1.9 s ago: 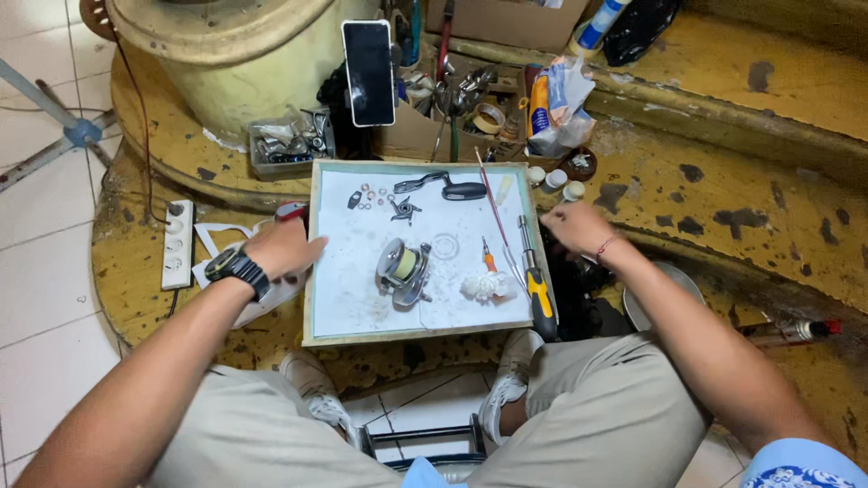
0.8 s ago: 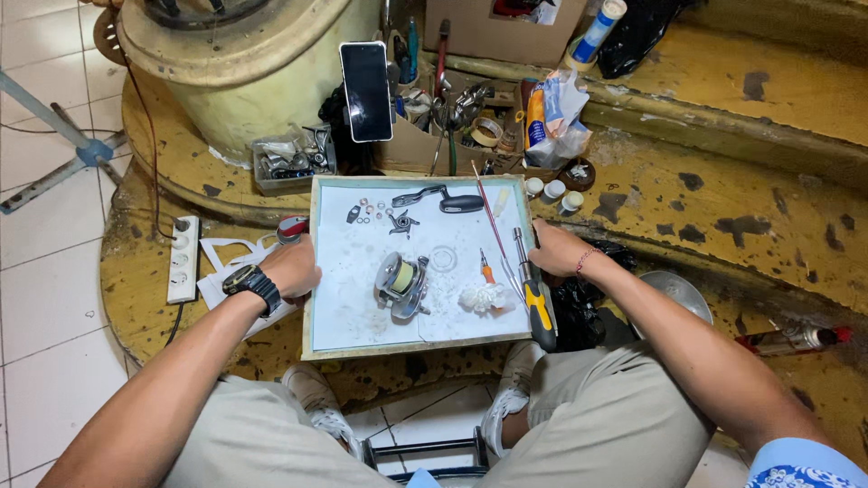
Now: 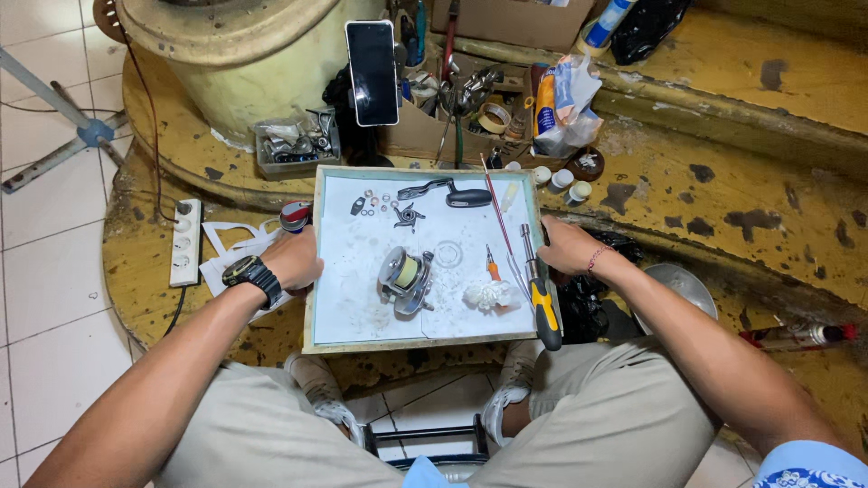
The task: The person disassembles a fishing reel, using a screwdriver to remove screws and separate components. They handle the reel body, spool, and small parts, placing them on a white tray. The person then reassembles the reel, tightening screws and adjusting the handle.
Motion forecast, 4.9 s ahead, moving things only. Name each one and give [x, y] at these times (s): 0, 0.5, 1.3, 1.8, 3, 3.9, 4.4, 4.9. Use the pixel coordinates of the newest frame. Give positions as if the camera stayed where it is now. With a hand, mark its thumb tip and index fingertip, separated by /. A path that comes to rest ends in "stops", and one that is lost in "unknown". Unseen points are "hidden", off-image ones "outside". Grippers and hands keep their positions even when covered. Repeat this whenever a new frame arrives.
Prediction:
silver fishing reel: [404, 279] [404, 279] [404, 279] [404, 279] [417, 253] [381, 214] [386, 214] [389, 219]
crumpled white tissue: [490, 294] [490, 294] [490, 294] [490, 294] [488, 298] [476, 267] [470, 275] [463, 284]
yellow cloth: hidden hidden [303, 304] [278, 326] [280, 291] stops
left hand: [319, 262]/[305, 231] [309, 227]/[296, 246] [301, 333]/[301, 331] [258, 323]/[274, 291] [424, 227]/[415, 238] [355, 172]/[400, 187] stops
right hand: [542, 244]/[547, 221] [533, 240]/[545, 220] [553, 185]/[551, 169] [532, 228]/[525, 229] [489, 294]/[477, 292] [473, 265]/[466, 271] [467, 279]/[465, 281] [468, 296]/[467, 297]

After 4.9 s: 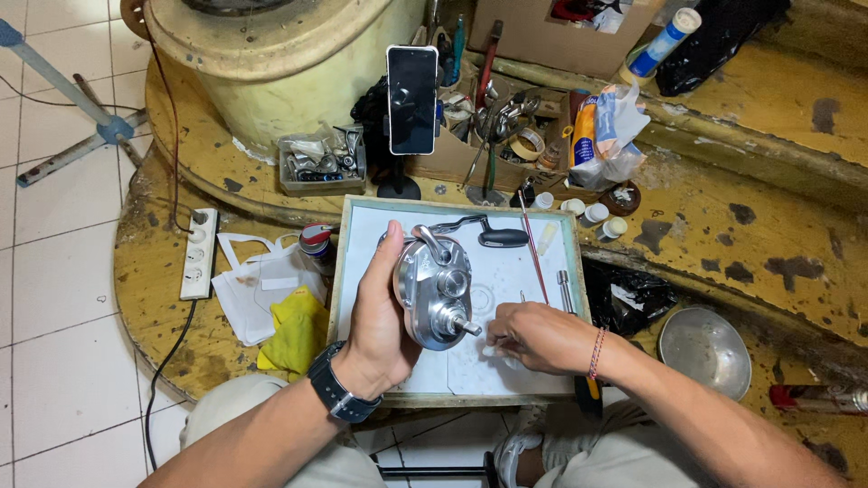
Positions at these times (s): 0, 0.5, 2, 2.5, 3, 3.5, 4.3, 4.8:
silver fishing reel: [434, 289] [434, 290] [444, 338] [468, 323] [464, 324] [418, 262] [423, 283] [463, 335]
small orange screwdriver: [530, 331] [530, 331] [530, 331] [530, 331] [530, 331] [526, 318] [520, 300] [510, 286]
crumpled white tissue: [502, 348] [501, 355] [506, 354] [530, 264] [547, 252] [495, 352] [532, 373] [532, 373]
left hand: [400, 225]/[441, 240] [396, 226]/[452, 237] [432, 250]/[496, 298] [460, 251]/[491, 263] [485, 266]/[492, 306] [399, 215]/[445, 238] [417, 223]/[459, 257] [480, 279]/[491, 312]
right hand: [500, 350]/[498, 351] [504, 361]/[496, 356] [530, 359]/[496, 359] [559, 288]/[543, 280] [559, 264]/[541, 257] [495, 345]/[494, 347] [519, 324]/[523, 301] [514, 265]/[505, 269]

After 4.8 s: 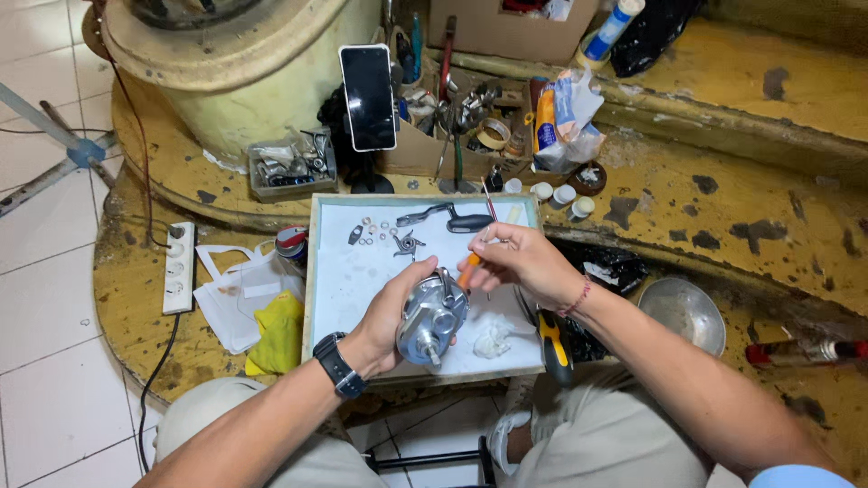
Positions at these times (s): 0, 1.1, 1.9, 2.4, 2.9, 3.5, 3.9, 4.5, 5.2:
silver fishing reel: [431, 319] [392, 310] [392, 317] [388, 316] [397, 312] [388, 287] [393, 258] [405, 254] [392, 274]
small orange screwdriver: [469, 267] [429, 260] [438, 268] [440, 265] [443, 252] [483, 234] [479, 284] [466, 262] [460, 272]
left hand: [437, 261]/[451, 292] [401, 253]/[419, 284] [408, 260]/[427, 296] [400, 257]/[425, 293] [404, 252]/[426, 279] [384, 229]/[425, 254] [354, 225]/[389, 229] [363, 231]/[376, 232] [372, 215]/[405, 238]
right hand: [472, 247]/[465, 252] [489, 285]/[490, 286] [472, 249]/[477, 244] [477, 227]/[480, 222] [480, 220]/[480, 215] [483, 213]/[472, 207] [464, 234]/[444, 250] [435, 268]/[425, 260] [460, 286]/[455, 267]

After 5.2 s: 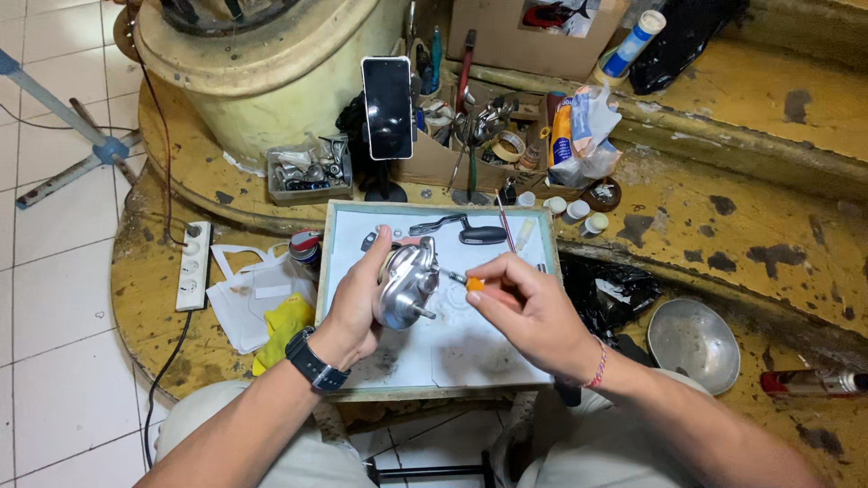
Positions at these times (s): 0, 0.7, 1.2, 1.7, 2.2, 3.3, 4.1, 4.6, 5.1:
silver fishing reel: [407, 283] [418, 284] [427, 271] stops
small orange screwdriver: [475, 285] [465, 299] [478, 302] [487, 303] [483, 295] [469, 293] [482, 303] [481, 297] [477, 295]
left hand: [391, 225]/[421, 248] [397, 230]/[419, 227] [461, 311]/[415, 218] [453, 319]/[421, 232] [450, 315]/[413, 234] [448, 317]/[410, 234] [458, 324]/[424, 243] [452, 317]/[421, 244] [454, 316]/[420, 242]
right hand: [474, 299]/[470, 279] [464, 307]/[457, 296] [477, 302]/[467, 300] [477, 307]/[467, 299] [474, 293]/[458, 284] [472, 292]/[460, 295] [487, 304]/[471, 293] stops

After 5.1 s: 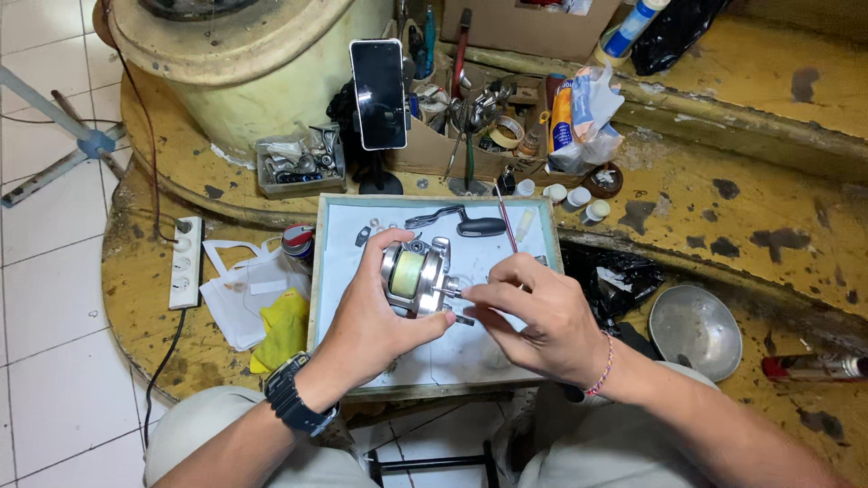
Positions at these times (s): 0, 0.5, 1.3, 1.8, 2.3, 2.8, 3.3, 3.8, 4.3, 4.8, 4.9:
right hand: [477, 306]/[469, 292] [473, 303]/[472, 286] [476, 278]/[486, 319] [484, 293]/[469, 298] [478, 286]/[478, 309] [465, 301]/[462, 285] [472, 296]/[460, 298] [463, 310]/[450, 286] [473, 308]/[449, 291] [484, 301]/[448, 298] [484, 303]/[444, 298]

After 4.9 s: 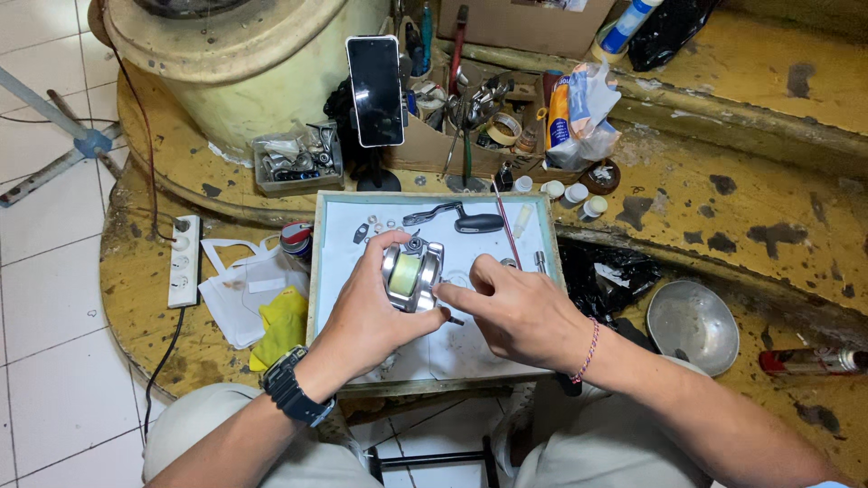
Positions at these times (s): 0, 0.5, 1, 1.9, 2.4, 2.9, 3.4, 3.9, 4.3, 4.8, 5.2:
silver fishing reel: [412, 275] [412, 276] [410, 275] [413, 276] [410, 278] [418, 303] [419, 308] [415, 322] stops
small orange screwdriver: hidden hidden [472, 301] [478, 303] [486, 297] [495, 288] [491, 293] [486, 300] stops
left hand: [445, 315]/[407, 235] [445, 317]/[409, 238] [443, 316]/[407, 239] [446, 313]/[409, 241] [440, 312]/[403, 247] [437, 327]/[403, 269] [444, 336]/[403, 277] [423, 267]/[429, 257] [432, 270]/[438, 264] [430, 282]/[437, 274] [430, 289]/[437, 281]
right hand: [482, 297]/[442, 293] [478, 305]/[438, 294] [478, 300]/[436, 288] [473, 304]/[440, 294] [472, 302]/[445, 279] [479, 290]/[460, 265] [475, 296]/[457, 270] [471, 304]/[453, 276] [470, 304]/[452, 276] [470, 304]/[448, 279] [471, 309]/[449, 285]

